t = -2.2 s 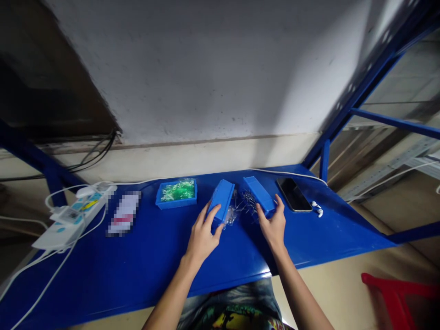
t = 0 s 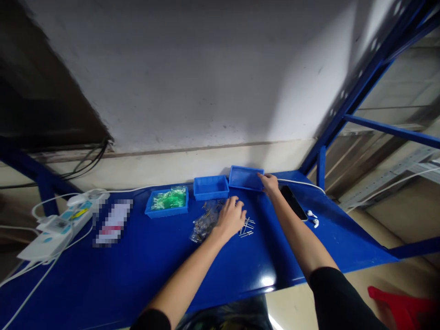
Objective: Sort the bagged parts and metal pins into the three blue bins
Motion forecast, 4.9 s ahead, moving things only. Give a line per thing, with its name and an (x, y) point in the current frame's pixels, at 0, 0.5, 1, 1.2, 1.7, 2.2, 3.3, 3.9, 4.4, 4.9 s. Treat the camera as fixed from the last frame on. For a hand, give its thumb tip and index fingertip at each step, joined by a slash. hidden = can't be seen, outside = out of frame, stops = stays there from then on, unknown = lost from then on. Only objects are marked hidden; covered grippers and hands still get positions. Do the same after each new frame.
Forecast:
bunch of green bagged parts: (170, 199) (170, 199) (170, 199) (170, 199) (170, 199) hidden (176, 199) (170, 188) (167, 180) (184, 177)
left hand: (244, 209)/(244, 205) (252, 197)/(242, 195) (216, 196)/(217, 190) (188, 195)/(187, 187) (174, 208)/(160, 195) unknown
right hand: (257, 174)/(261, 176) (263, 173)/(264, 175) (254, 176)/(254, 177) (256, 178)/(256, 179) (233, 181)/(237, 175) (219, 187)/(221, 181) (189, 213)/(186, 212) (195, 211)/(192, 210) (199, 209)/(196, 208) (208, 202)/(206, 203)

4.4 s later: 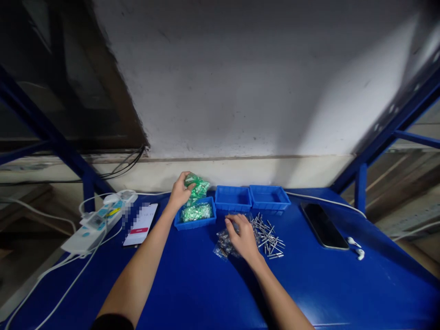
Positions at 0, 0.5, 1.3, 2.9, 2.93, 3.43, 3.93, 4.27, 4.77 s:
bunch of green bagged parts: (197, 187) (217, 186) (246, 229) (243, 238) stops
left hand: (194, 183)/(192, 175) (214, 180)/(209, 171) (244, 219)/(244, 210) unknown
right hand: (228, 220)/(224, 218) (237, 214)/(233, 214) (265, 207)/(260, 209) (261, 208)/(256, 210) (261, 208)/(256, 210) (258, 210)/(254, 211) (255, 211)/(252, 213) (251, 212)/(248, 214) (250, 212)/(248, 214)

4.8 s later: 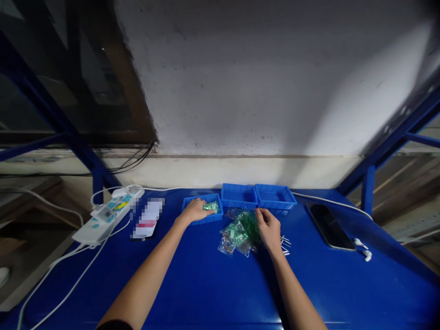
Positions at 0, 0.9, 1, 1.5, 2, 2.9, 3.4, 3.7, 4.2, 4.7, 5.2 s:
blue plastic bin: (203, 209) (203, 209) (203, 209) (202, 213) (202, 217) (202, 215) (202, 215) (204, 211) (200, 200) (202, 195) (202, 194)
bunch of green bagged parts: (210, 207) (212, 209) (212, 208) (212, 208) (206, 185) (259, 221) (253, 226) stops
left hand: (214, 211)/(208, 205) (213, 215)/(208, 213) (212, 214)/(209, 212) (216, 212)/(213, 210) (212, 188)/(202, 183) (266, 220)/(249, 212) (247, 206)/(237, 194) (216, 222)/(216, 215) (204, 210)/(216, 204) (204, 206)/(218, 202) (217, 201)/(221, 190)
right hand: (257, 210)/(254, 212) (220, 223)/(216, 215) (220, 224)/(216, 214) (219, 226)/(217, 213) (221, 224)/(220, 212) (289, 273)/(289, 267) (290, 269)/(288, 264) (276, 214)/(274, 210) (252, 198)/(253, 189) (251, 199)/(252, 189) (250, 201)/(251, 190)

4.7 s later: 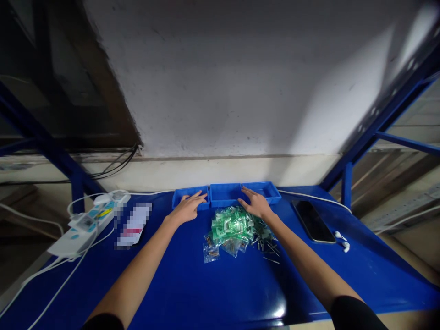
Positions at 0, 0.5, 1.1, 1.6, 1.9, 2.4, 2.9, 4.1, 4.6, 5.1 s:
small bag of green parts: hidden hidden hidden hidden hidden (234, 257) (232, 281) (221, 278) (224, 277) (221, 268)
left hand: (193, 209)/(207, 204) (206, 204)/(210, 192) (215, 204)/(214, 194) (215, 210)/(214, 199) (216, 213)/(214, 199) (225, 268)/(227, 256) (217, 270)/(223, 264) (214, 276)/(216, 264) (220, 284)/(226, 279) (207, 269)/(221, 269)
right hand: (240, 199)/(241, 190) (239, 201)/(240, 190) (237, 202)/(238, 190) (238, 207)/(240, 195) (239, 211)/(240, 198) (242, 265)/(237, 242) (245, 285)/(235, 285) (235, 288)/(227, 288) (229, 279)/(225, 285) (235, 286)/(226, 280)

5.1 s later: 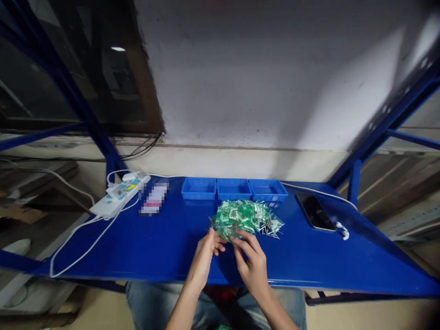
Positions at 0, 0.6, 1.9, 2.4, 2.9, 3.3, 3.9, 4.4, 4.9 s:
small bag of green parts: (226, 232) (227, 230) (194, 188) stops
left hand: (215, 230)/(226, 235) (219, 237)/(223, 230) (219, 200)/(219, 202) (228, 211)/(231, 212) (226, 204)/(226, 203) (226, 203)/(227, 201) (225, 204)/(226, 202) (227, 206)/(225, 210) (220, 199)/(223, 199)
right hand: (237, 246)/(230, 240) (234, 238)/(230, 236) (231, 199)/(230, 193) (232, 198)/(234, 201) (231, 202)/(233, 198) (231, 202)/(235, 204) (227, 208)/(232, 210) (229, 205)/(232, 204) (233, 212)/(228, 215)

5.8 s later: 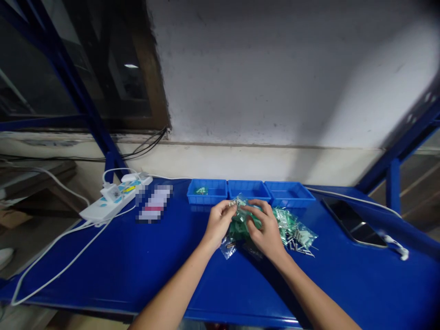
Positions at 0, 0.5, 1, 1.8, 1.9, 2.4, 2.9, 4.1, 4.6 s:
small bag of green parts: (239, 205) (249, 208) (223, 188) (217, 193) stops
small bag of green parts: hidden hidden hidden (234, 213) (234, 208) (243, 209) (249, 202) stops
left hand: (238, 205)/(239, 204) (244, 213)/(248, 210) (221, 186)/(220, 186) (231, 211)/(231, 209) (229, 206)/(230, 200) (235, 205)/(241, 206) (246, 211)/(242, 202) (241, 205)/(243, 206) (248, 210)/(247, 203)
right hand: (250, 217)/(241, 208) (253, 207)/(250, 201) (253, 211)/(249, 200) (243, 225)/(240, 218) (243, 222)/(242, 217) (250, 206)/(246, 201) (255, 207)/(255, 203) (254, 207)/(252, 209) (255, 205)/(255, 217)

